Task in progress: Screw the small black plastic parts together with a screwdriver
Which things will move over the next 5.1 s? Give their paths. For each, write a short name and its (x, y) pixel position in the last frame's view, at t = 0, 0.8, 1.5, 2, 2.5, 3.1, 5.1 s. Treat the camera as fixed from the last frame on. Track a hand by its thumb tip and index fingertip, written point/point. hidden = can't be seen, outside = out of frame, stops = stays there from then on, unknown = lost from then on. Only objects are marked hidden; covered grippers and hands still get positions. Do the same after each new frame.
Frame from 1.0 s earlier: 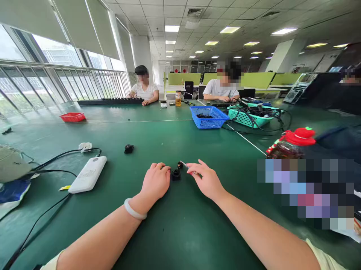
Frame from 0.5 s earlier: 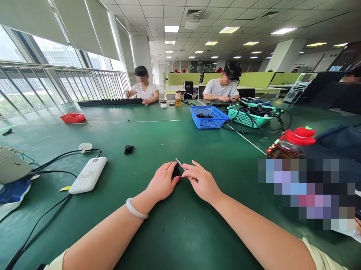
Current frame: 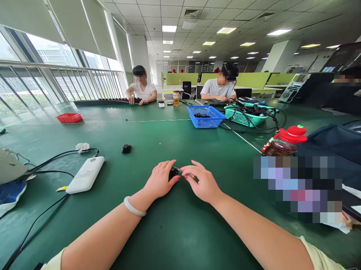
small screwdriver: (187, 174) (189, 173) (196, 180) (194, 185) (193, 182) stops
black plastic housing: (173, 173) (162, 169) (118, 159) (112, 166) (112, 166) (112, 166) hidden
small black plastic insert: (177, 170) hidden hidden (107, 157) (105, 157) (104, 157) hidden
left hand: (178, 176)/(176, 161) (163, 170)/(166, 166) (121, 160)/(120, 155) (108, 160)/(110, 152) (110, 157)/(108, 152) (101, 155)/(106, 150) unknown
right hand: (187, 174)/(183, 177) (192, 174)/(188, 173) (197, 174)/(195, 166) (194, 180)/(191, 172) (193, 179)/(190, 171) (195, 177)/(193, 169) (193, 179)/(189, 171)

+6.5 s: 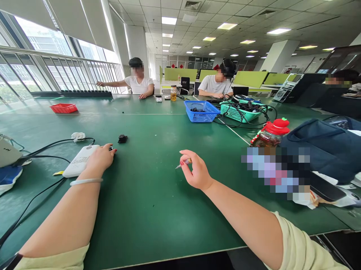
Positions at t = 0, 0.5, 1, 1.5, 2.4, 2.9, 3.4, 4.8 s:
small screwdriver: (183, 164) (184, 163) (183, 163) (183, 163) (190, 159) (189, 164) (185, 169) (193, 155)
black plastic housing: (111, 149) (110, 150) (110, 150) (111, 152) (171, 162) stops
left hand: (115, 149)/(111, 145) (115, 153)/(109, 145) (116, 150)/(112, 146) (115, 150)/(110, 143) (166, 164)/(177, 155) (171, 164)/(172, 153) (169, 164)/(174, 153) (171, 166)/(173, 149)
right hand: (183, 162)/(179, 154) (183, 163)/(179, 154) (183, 163)/(179, 154) (182, 163)/(178, 154) (188, 153)/(185, 160) (187, 159)/(187, 169) (180, 165)/(183, 173) (194, 145)/(191, 159)

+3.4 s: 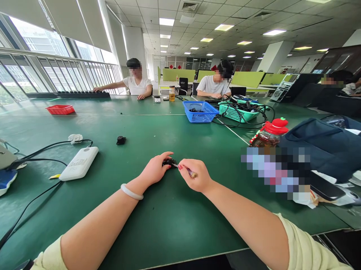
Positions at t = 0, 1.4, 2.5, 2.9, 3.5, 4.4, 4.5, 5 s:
small screwdriver: (185, 170) (193, 155) (189, 159) (184, 163) (184, 159) (198, 154) (197, 155) (193, 158)
small black plastic insert: hidden (175, 159) hidden hidden hidden (184, 162) (184, 162) (179, 162)
left hand: (169, 165)/(173, 154) (171, 167)/(172, 149) (170, 168)/(175, 152) (172, 167)/(176, 152) (171, 166)/(177, 154) (161, 157)/(165, 151) (161, 158)/(163, 156) (177, 169)/(178, 156)
right hand: (180, 166)/(183, 174) (193, 145)/(191, 159) (182, 152)/(184, 164) (175, 160)/(181, 169) (177, 155)/(181, 164) (197, 144)/(199, 157) (194, 146)/(197, 158) (189, 149)/(192, 161)

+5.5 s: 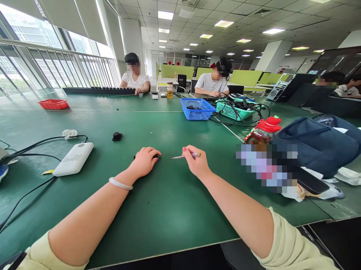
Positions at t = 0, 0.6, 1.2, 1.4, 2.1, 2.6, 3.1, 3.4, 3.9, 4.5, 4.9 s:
black plastic housing: (155, 156) (108, 144) (102, 152) stops
left hand: (156, 157)/(160, 155) (110, 145)/(110, 141) (98, 142)/(101, 140) (93, 144)/(95, 143) (99, 145)/(98, 145) (100, 144)/(100, 144) (100, 142)/(100, 143) (101, 143)/(100, 143) (100, 143)/(99, 143) (100, 145)/(99, 144) (97, 147)/(99, 142)
right hand: (183, 148)/(185, 159) (181, 150)/(185, 161) (180, 151)/(184, 161) (180, 152)/(184, 162) (179, 152)/(183, 162) (179, 153)/(183, 163) (179, 153)/(182, 163) (178, 153)/(182, 163) (181, 151)/(188, 162) stops

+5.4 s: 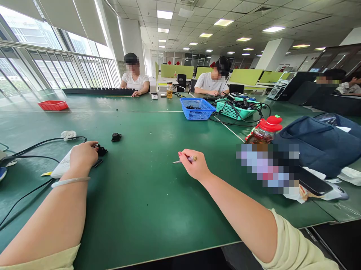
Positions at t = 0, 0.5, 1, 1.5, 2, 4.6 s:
left hand: (96, 148)/(97, 144) (95, 149)/(96, 143) (95, 149)/(96, 143) (100, 141)/(94, 145) (104, 142)/(94, 151) (104, 158)/(96, 152)

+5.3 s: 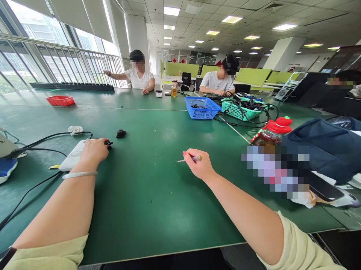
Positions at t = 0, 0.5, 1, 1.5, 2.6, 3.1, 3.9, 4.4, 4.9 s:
small screwdriver: (190, 160) (189, 158) (188, 164) (183, 172) (189, 155) (179, 174) (188, 156) (192, 151) (190, 151)
black plastic housing: (108, 145) (121, 146) (170, 159) stops
left hand: (107, 144)/(107, 140) (126, 147)/(125, 144) (170, 162)/(173, 153) (170, 163)/(174, 156) stops
right hand: (184, 152)/(191, 164) (185, 152)/(189, 163) (184, 157)/(185, 167) (175, 170)/(179, 174) (190, 142)/(185, 156) (172, 174)/(173, 176) (182, 152)/(184, 159) (190, 145)/(192, 148) (185, 147)/(187, 150)

